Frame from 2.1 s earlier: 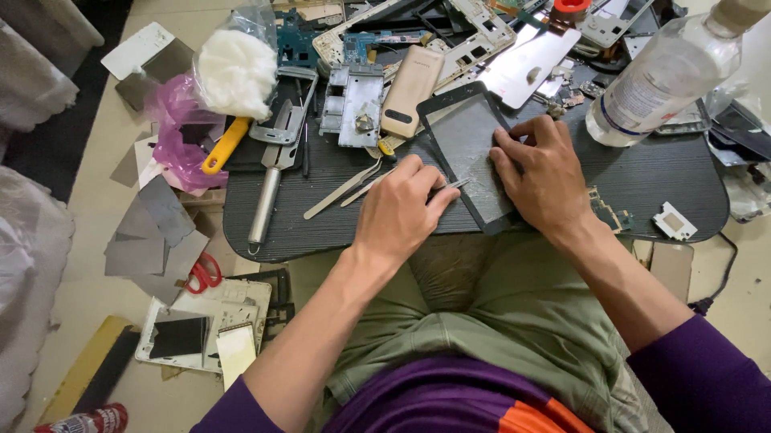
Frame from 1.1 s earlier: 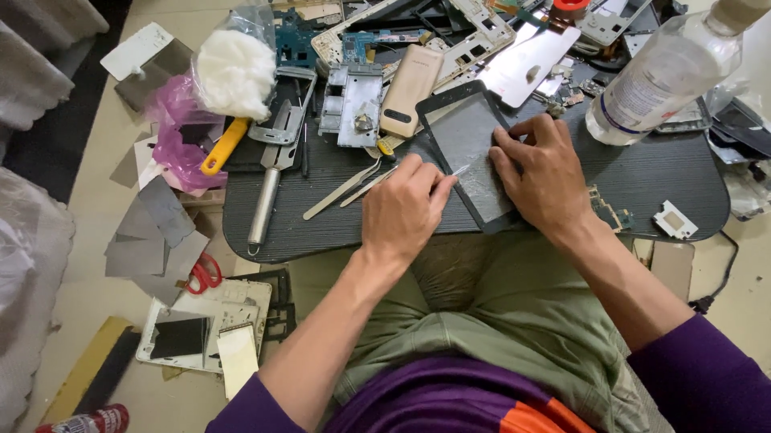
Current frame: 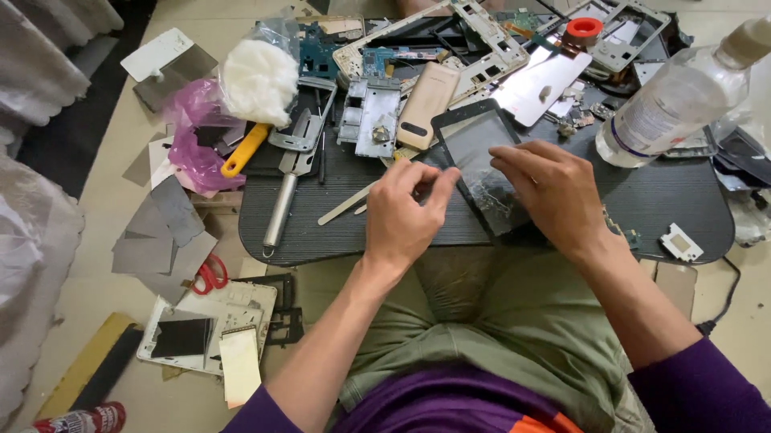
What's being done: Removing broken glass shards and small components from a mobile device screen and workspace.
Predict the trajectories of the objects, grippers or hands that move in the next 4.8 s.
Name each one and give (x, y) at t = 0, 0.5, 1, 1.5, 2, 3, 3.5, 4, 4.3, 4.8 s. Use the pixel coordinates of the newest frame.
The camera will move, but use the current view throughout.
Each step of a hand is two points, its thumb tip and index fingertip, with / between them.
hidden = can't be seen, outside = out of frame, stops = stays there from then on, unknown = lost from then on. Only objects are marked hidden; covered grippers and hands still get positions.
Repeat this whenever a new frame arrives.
cracked black-bordered screen glass: (487, 166) (487, 166) (487, 166) (495, 174) (515, 174) (523, 170) stops
straight metal tweezers: (426, 190) (433, 196) (439, 202) (445, 207) (467, 201) (479, 201) (437, 192) (375, 146) (391, 162) (479, 199)
left hand: (458, 172)/(443, 188) (403, 157)/(409, 171) (412, 156)/(411, 170) (475, 230)/(470, 237) (458, 207)/(459, 219) (472, 207)/(471, 202) (451, 189)/(449, 189) (371, 157)/(369, 149) (404, 163)/(405, 156) (474, 208)/(476, 201)
right hand: (496, 161)/(490, 152) (397, 118)/(382, 110) (396, 128)/(398, 125) (510, 220)/(550, 178) (512, 219)/(559, 182) (514, 191)/(521, 168) stops

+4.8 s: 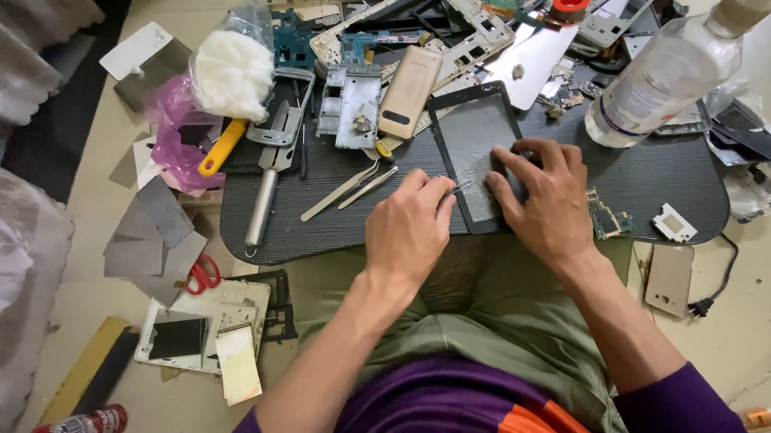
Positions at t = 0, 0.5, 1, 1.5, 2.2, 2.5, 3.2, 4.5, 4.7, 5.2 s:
straight metal tweezers: (455, 189) (456, 188) (459, 186) (459, 189) (456, 189) (456, 187) (453, 183) (454, 189) (456, 187) (342, 149)
left hand: (451, 199)/(452, 190) (451, 197)/(451, 191) (453, 197)/(455, 190) (453, 198)/(454, 193) (450, 196)/(454, 192) (452, 194)/(453, 191) (446, 192)/(446, 190) (449, 195)/(451, 192) (449, 197)/(449, 193) (344, 162)/(340, 156)

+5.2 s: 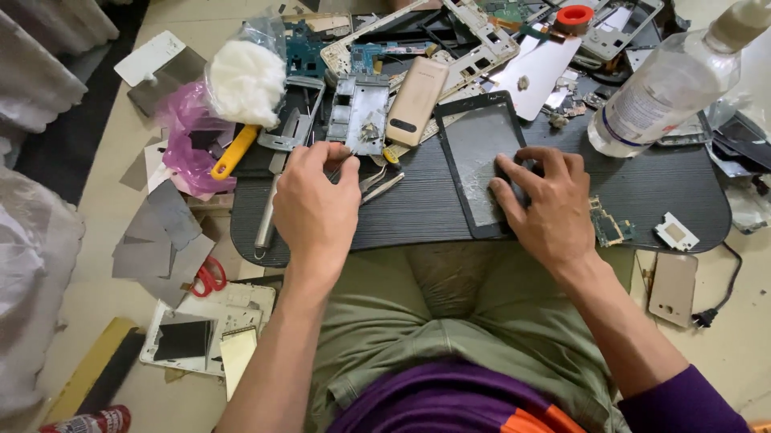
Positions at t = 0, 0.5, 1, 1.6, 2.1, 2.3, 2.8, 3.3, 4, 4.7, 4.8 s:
straight metal tweezers: (349, 153) (368, 164) (455, 190) (459, 191) (461, 190) (461, 194) (459, 202) (458, 194) (443, 175) (431, 181) (442, 176)
left hand: (351, 165)/(347, 159) (384, 154)/(388, 165) (449, 194)/(441, 197) (450, 191)/(442, 195) (454, 190)/(443, 193) (453, 194)/(443, 200) (451, 201)/(443, 202) (453, 199)/(443, 204) (493, 173)/(456, 177) (463, 185)/(456, 194) (469, 183)/(468, 198)
right hand: (494, 182)/(497, 157) (494, 183)/(499, 158) (495, 181)/(500, 155) (493, 182)/(497, 154) (493, 183)/(497, 156) (494, 183)/(496, 156) (492, 182)/(496, 157) (492, 183)/(496, 157) (459, 215)/(502, 155) (484, 235)/(505, 153) (482, 235)/(507, 151)

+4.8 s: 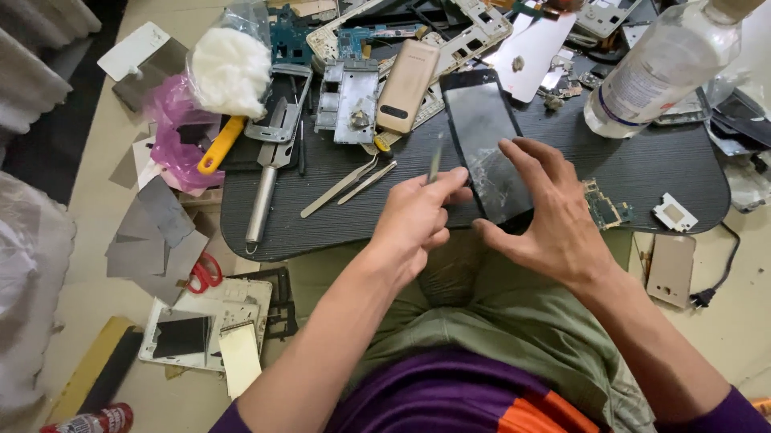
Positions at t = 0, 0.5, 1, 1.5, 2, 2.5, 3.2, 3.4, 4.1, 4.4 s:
cracked black-bordered screen glass: (487, 147) (487, 149) (477, 152) (473, 149) (470, 138) (470, 137) (472, 142) (463, 147) stops
straight metal tweezers: (434, 165) (446, 164) (429, 163) (433, 167) (442, 185) (466, 193) (467, 187) (460, 188) stops
left hand: (461, 171)/(462, 187) (470, 183)/(473, 196) (467, 181)/(459, 185) (477, 176)/(462, 181) (444, 192)/(436, 191) (470, 200)/(461, 200) (469, 198)/(458, 196) (462, 199)/(451, 197) stops
right hand: (477, 224)/(501, 137) (477, 203)/(509, 153) (472, 194)/(493, 150) (483, 190)/(494, 148) (476, 175)/(487, 140) (480, 173)/(486, 139) (475, 178)/(481, 145) (470, 185)/(479, 148) (465, 195)/(476, 146) (468, 196)/(475, 147)

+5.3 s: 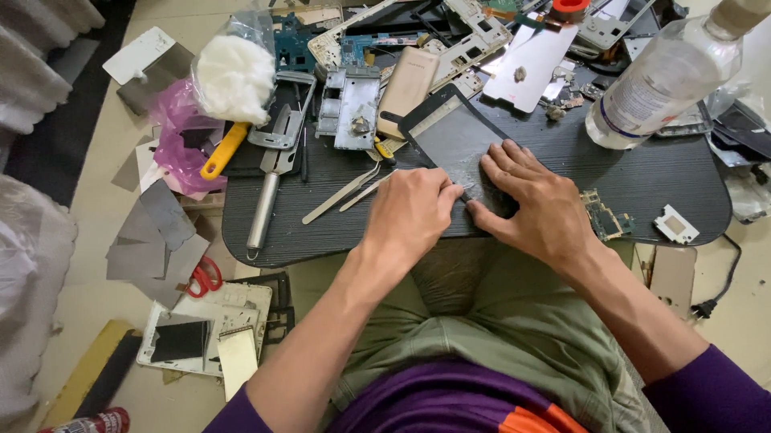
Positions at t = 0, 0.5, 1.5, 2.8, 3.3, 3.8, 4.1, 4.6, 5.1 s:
straight metal tweezers: (458, 190) (450, 181) (459, 192) (451, 196) (456, 188) (448, 187) (443, 187) (435, 186) (442, 185)
left hand: (451, 187)/(444, 204) (441, 183)/(433, 197) (452, 193)/(443, 200) (452, 199)/(440, 207) (450, 191)/(440, 203) (448, 189)/(437, 204) (446, 191)/(436, 207) (429, 188)/(423, 207) (429, 188)/(421, 205)
right hand: (469, 203)/(480, 155) (471, 204)/(482, 156) (475, 198)/(480, 155) (474, 195)/(481, 153) (474, 197)/(480, 154) (477, 174)/(471, 156) (473, 181)/(469, 177) (465, 175)/(471, 172) (460, 169)/(472, 172)

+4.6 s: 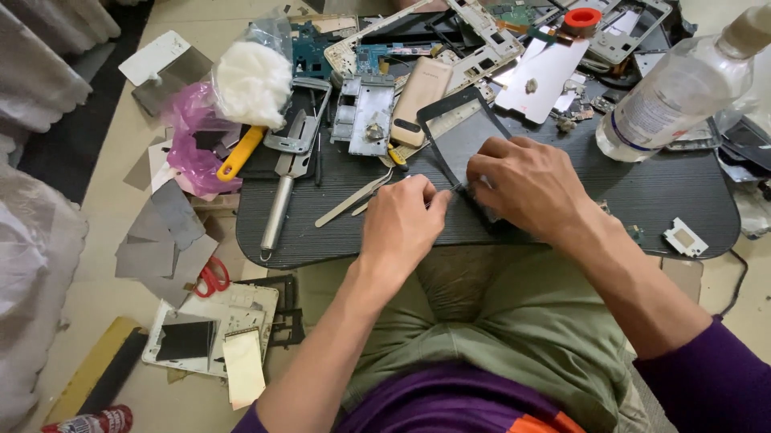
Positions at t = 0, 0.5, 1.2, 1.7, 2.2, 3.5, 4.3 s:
cracked black-bordered screen glass: (476, 154) (476, 154) (476, 155) (483, 155) (483, 155) (499, 165) (486, 156)
left hand: (441, 192)/(435, 211) (441, 192)/(433, 210) (441, 190)/(436, 208) (437, 185)/(435, 204) (424, 196)/(423, 215) (467, 196)/(459, 203) (474, 178)/(463, 183)
right hand: (477, 181)/(482, 179) (472, 175)/(484, 179) (487, 173)/(491, 170) (489, 154)/(486, 153) (385, 139)/(380, 130) (494, 211)/(545, 143) (474, 203)/(518, 149)

